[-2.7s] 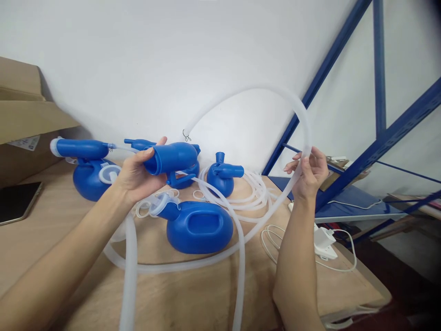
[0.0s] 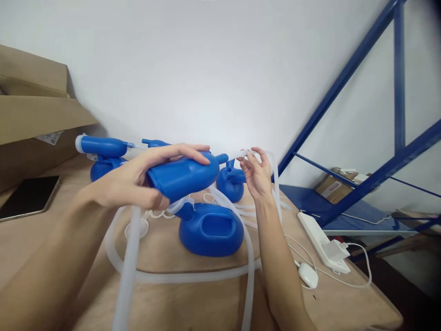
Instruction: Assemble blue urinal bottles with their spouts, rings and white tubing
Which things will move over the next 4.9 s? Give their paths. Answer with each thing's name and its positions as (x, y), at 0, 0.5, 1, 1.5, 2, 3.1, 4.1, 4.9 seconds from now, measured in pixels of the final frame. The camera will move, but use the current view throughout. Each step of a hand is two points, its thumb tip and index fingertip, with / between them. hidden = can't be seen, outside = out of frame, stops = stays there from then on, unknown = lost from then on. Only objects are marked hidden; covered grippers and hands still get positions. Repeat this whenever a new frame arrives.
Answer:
blue cylindrical spout: (185, 176) (190, 185) (196, 196) (205, 172) (196, 171) (195, 163) (194, 160) (197, 166)
white corrugated tube: (222, 275) (233, 270) (236, 272) (239, 271) (237, 272) (236, 268) (242, 272) (243, 272)
left hand: (170, 201)/(199, 159) (182, 212)/(208, 178) (188, 208)/(217, 194) (205, 184)/(213, 142) (208, 185)/(207, 152) (214, 174)/(204, 151) (210, 170)/(207, 149) (212, 179)/(205, 165)
right hand: (248, 152)/(253, 150) (260, 148)/(263, 145) (266, 159)/(258, 160) (271, 166)/(270, 162) (254, 171)/(258, 167) (253, 168)/(240, 152) (241, 170)/(235, 139) (236, 175)/(236, 136)

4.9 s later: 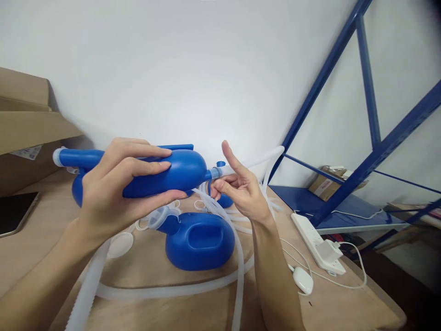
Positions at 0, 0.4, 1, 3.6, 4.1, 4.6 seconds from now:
blue cylindrical spout: (165, 174) (169, 171) (170, 172) (193, 210) (200, 208) (198, 186)
white corrugated tube: (212, 285) (214, 289) (214, 291) (215, 298) stops
left hand: (183, 186)/(172, 172) (184, 187)/(177, 164) (183, 186)/(179, 157) (152, 213)/(151, 206) unknown
right hand: (211, 181)/(213, 141) (213, 175)/(227, 133) (217, 175)/(209, 164) (195, 227)/(190, 203) (202, 225)/(196, 199) (190, 204)/(197, 172)

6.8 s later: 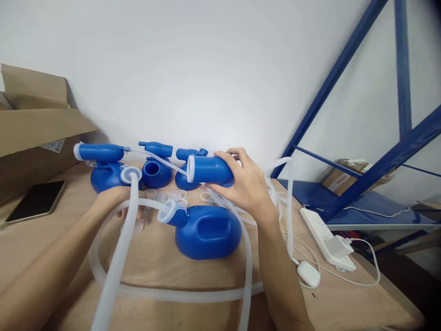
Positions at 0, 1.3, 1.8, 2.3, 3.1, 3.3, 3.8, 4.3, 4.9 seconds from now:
blue cylindrical spout: (211, 170) (175, 185) (178, 201) (175, 199) (188, 179) (187, 175) (181, 177) (197, 190) (198, 198)
translucent cap with strap: hidden (118, 186) (135, 206) (109, 194) (161, 167) (162, 157) (163, 175) (163, 194) (182, 180)
right hand: (208, 181)/(213, 154) (191, 185)/(169, 179) (177, 205)/(173, 184) (180, 196)/(170, 183) (191, 185)/(187, 165) (194, 183)/(185, 164) (180, 190)/(198, 155) (199, 173)/(199, 174) (204, 183)/(198, 177)

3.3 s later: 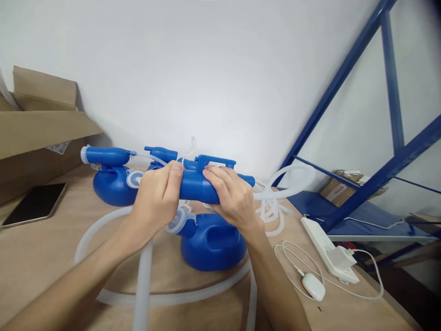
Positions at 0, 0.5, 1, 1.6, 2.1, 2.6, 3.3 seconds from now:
blue cylindrical spout: (200, 183) (197, 185) (213, 199) (215, 206) (215, 208) (218, 207) (189, 165)
translucent cap with strap: (183, 165) (183, 181) (184, 202) (201, 188) (204, 190) (184, 175) (163, 161)
left hand: (180, 165)/(185, 183) (185, 168)/(196, 149) (200, 194)/(213, 182) (200, 202)/(213, 191) (201, 202)/(211, 191) (209, 207)/(219, 183) (179, 151)/(172, 153)
right hand: (205, 190)/(199, 171) (196, 197)/(215, 164) (217, 182)/(214, 182) (220, 192)/(215, 185) (222, 194)/(225, 196) (225, 189)/(227, 190) (225, 244)/(218, 214)

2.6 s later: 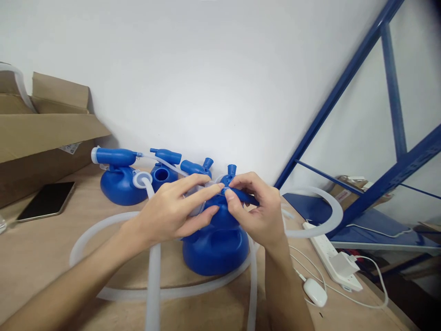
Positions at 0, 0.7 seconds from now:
blue cylindrical spout: (220, 206) (193, 167)
translucent cap with strap: (188, 176) (169, 162)
left hand: (212, 207)/(222, 184) (184, 153)/(177, 155)
right hand: (227, 189)/(229, 190) (227, 243)/(219, 215)

